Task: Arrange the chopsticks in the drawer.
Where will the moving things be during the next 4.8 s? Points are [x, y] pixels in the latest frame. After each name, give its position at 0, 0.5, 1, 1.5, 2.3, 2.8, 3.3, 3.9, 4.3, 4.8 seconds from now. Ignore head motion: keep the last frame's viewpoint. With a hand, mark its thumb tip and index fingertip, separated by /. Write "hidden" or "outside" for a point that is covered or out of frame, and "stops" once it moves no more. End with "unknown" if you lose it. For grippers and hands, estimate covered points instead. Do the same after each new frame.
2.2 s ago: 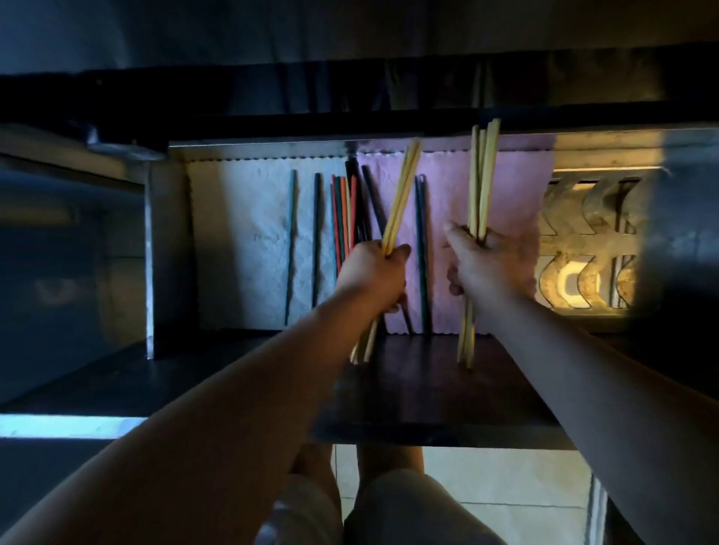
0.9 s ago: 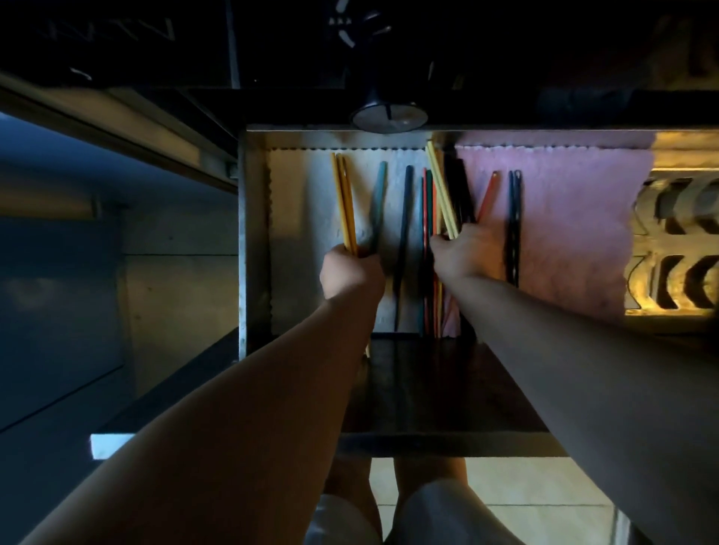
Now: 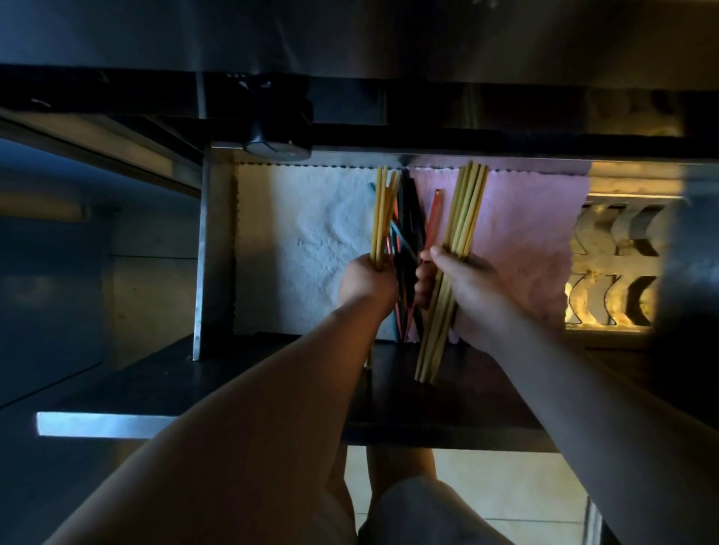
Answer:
bunch of bamboo chopsticks: [377, 264] [292, 257] [270, 251] [259, 243] [259, 245] [261, 243] [257, 244] [250, 243] [253, 244] [261, 245]
bunch of bamboo chopsticks: [451, 270] [379, 256] [321, 251] [298, 245] [296, 247] [299, 248] [299, 248] [300, 247] [304, 247] [309, 248]
left hand: [390, 263]/[394, 271] [309, 253]/[314, 255] [283, 267]/[271, 254] [264, 274]/[240, 229] [280, 281]/[269, 241] [286, 274]/[273, 242] [288, 272]/[282, 255] [314, 269]/[320, 257] [322, 268]/[323, 248] [281, 303]/[292, 237]
right hand: [429, 246]/[418, 259] [357, 246]/[341, 250] [284, 251]/[312, 243] [313, 249]/[318, 237] [301, 255]/[308, 246] [307, 260]/[308, 257] [308, 264]/[301, 261] [329, 243]/[325, 255] [338, 254]/[330, 259] [326, 253]/[325, 246]

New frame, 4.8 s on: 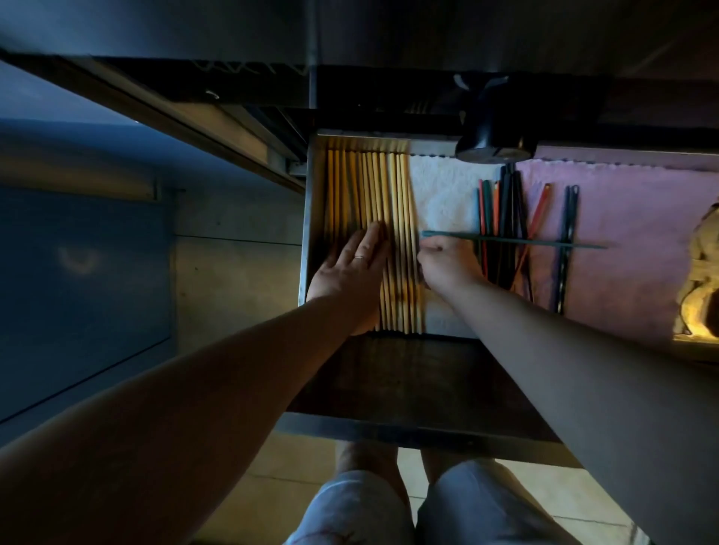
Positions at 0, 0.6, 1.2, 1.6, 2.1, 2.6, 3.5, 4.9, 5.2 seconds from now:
bunch of bamboo chopsticks: [395, 240] [393, 239] [387, 240] [383, 239] stops
teal chopstick: [513, 240] [513, 240] [513, 240] [513, 240] [513, 240] [533, 247] [487, 250] [475, 249] [475, 249]
red chopstick: [528, 246] [528, 246] [528, 246] [528, 246] [528, 246] [542, 264] [578, 278] [604, 270] [602, 265]
left hand: [372, 297]/[387, 230] [364, 298]/[376, 237] [370, 300]/[387, 236] [367, 283]/[394, 230] [377, 285]/[406, 231] [470, 262]/[479, 230] [514, 248]/[496, 239] [517, 254]/[507, 246] [520, 249]/[499, 248]
right hand: [422, 248]/[416, 240] [416, 246]/[406, 250] [413, 250]/[405, 245] [418, 248]/[404, 243] [443, 256]/[429, 262] [524, 278]/[515, 266] [571, 276]/[558, 273] [595, 263]/[592, 251] [576, 266]/[570, 259]

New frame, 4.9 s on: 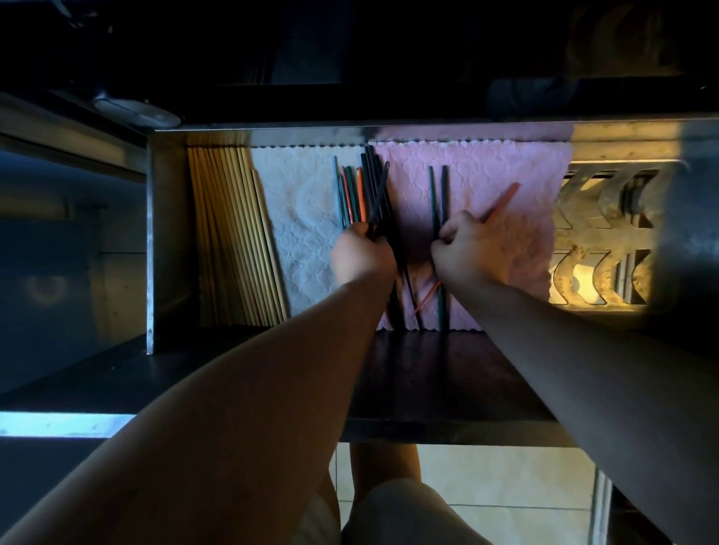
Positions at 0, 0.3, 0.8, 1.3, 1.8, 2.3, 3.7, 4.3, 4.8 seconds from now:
small bunch of black chopsticks: [375, 234] [373, 233] [334, 240] [332, 243] [333, 242] [373, 240] [290, 236] stops
black chopstick: hidden hidden [386, 236] [389, 233] [383, 234] [443, 232] [309, 235] [295, 234] [295, 232]
left hand: [381, 237]/[377, 230] [386, 232]/[372, 233] [335, 233]/[345, 237] [334, 227]/[343, 232] [336, 226]/[345, 232] [392, 224]/[379, 239] [279, 245]/[274, 232] [256, 272]/[274, 216] [232, 272]/[244, 212]
right hand: [445, 238]/[447, 227] [430, 243]/[426, 237] [390, 231]/[391, 216] [410, 220]/[400, 204] [384, 220]/[388, 219] [453, 215]/[448, 212] [302, 232]/[301, 219] [292, 227]/[288, 219] [277, 214]/[284, 210]

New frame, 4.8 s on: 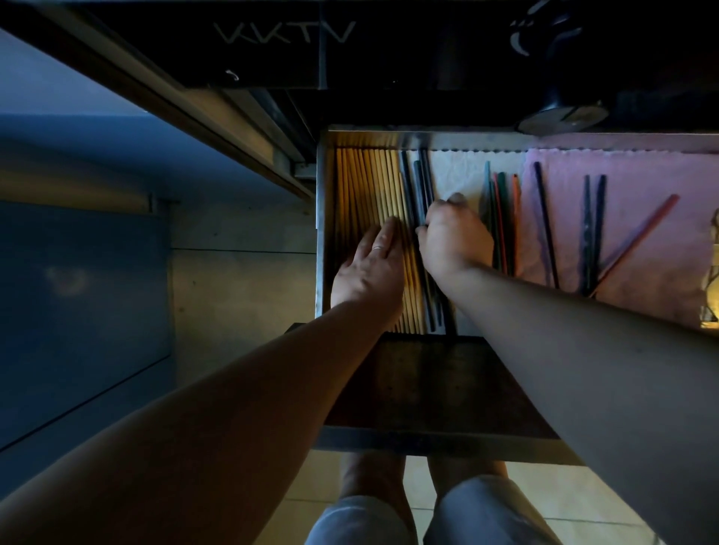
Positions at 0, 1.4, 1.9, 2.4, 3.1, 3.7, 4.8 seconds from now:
black chopstick: [549, 246] [554, 250] [536, 240] [518, 229] [432, 243] [426, 242] [426, 242]
right hand: [427, 219]/[432, 215] [544, 220]/[546, 214] unknown

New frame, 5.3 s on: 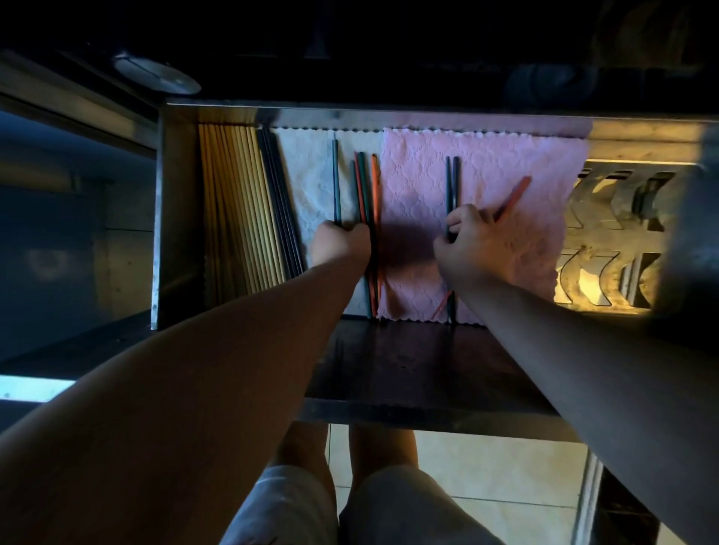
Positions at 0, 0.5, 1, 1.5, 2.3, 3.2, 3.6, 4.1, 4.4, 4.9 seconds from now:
red chopstick: [365, 234] [365, 235] [354, 229] [354, 229] [354, 229] [354, 229] [354, 229] [354, 229] [352, 230] [392, 226]
small bunch of green chopsticks: [338, 225] [347, 224] [319, 220] [300, 226] [358, 216] [441, 237] [415, 227] [330, 231] [333, 234] [342, 224]
green chopstick: [370, 234] [370, 234] [370, 234] [369, 231] [436, 197] [495, 241] [486, 231] [464, 222] [460, 212] [426, 221]
dark green chopstick: [449, 236] [449, 236] [449, 236] [449, 236] [449, 236] [456, 238] [415, 225] [334, 231] [336, 233] [346, 223]
dark green chopstick: [455, 236] [455, 236] [455, 236] [455, 236] [455, 236] [455, 236] [461, 236] [447, 225] [447, 213] [421, 225]
left hand: [359, 222]/[358, 233] [362, 230]/[362, 236] [329, 219]/[339, 227] [302, 221]/[316, 222] [379, 222]/[381, 237] [475, 253]/[457, 264] [423, 227]/[417, 237] [367, 234]/[350, 240] [366, 242]/[358, 247] [354, 210]/[361, 227]
right hand: [443, 234]/[446, 226] [435, 238]/[433, 225] [404, 233]/[396, 225] [362, 220]/[373, 201] [442, 184]/[445, 181] [478, 230]/[479, 228] [475, 217]/[490, 202] [455, 210]/[459, 211] [453, 199]/[447, 203] [407, 206]/[402, 222]

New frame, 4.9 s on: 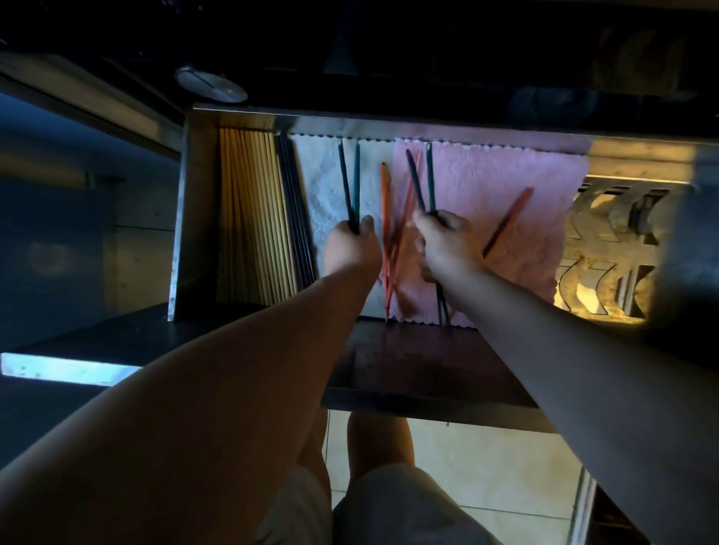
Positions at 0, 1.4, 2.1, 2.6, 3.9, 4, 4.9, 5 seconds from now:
small bunch of green chopsticks: [354, 227] [316, 227] stops
green chopstick: [434, 227] [350, 224] [345, 221] [347, 222] [340, 231] [335, 231] [327, 232] [328, 232]
dark green chopstick: [428, 230] [356, 227] [347, 223] [350, 233] [348, 233] [344, 233] [334, 236] [334, 236]
left hand: [366, 215]/[371, 231] [301, 243]/[313, 195] [287, 265]/[311, 212] [286, 261]/[315, 213] [293, 269]/[317, 217] [292, 268]/[318, 217] [305, 266]/[323, 213] [316, 268]/[335, 215]
right hand: [417, 212]/[412, 227] [339, 208]/[352, 200] [325, 204]/[335, 207] [337, 211]/[337, 214] [342, 226]/[345, 226] [337, 227]/[341, 230] [347, 228]/[346, 222] [359, 235]/[357, 226]

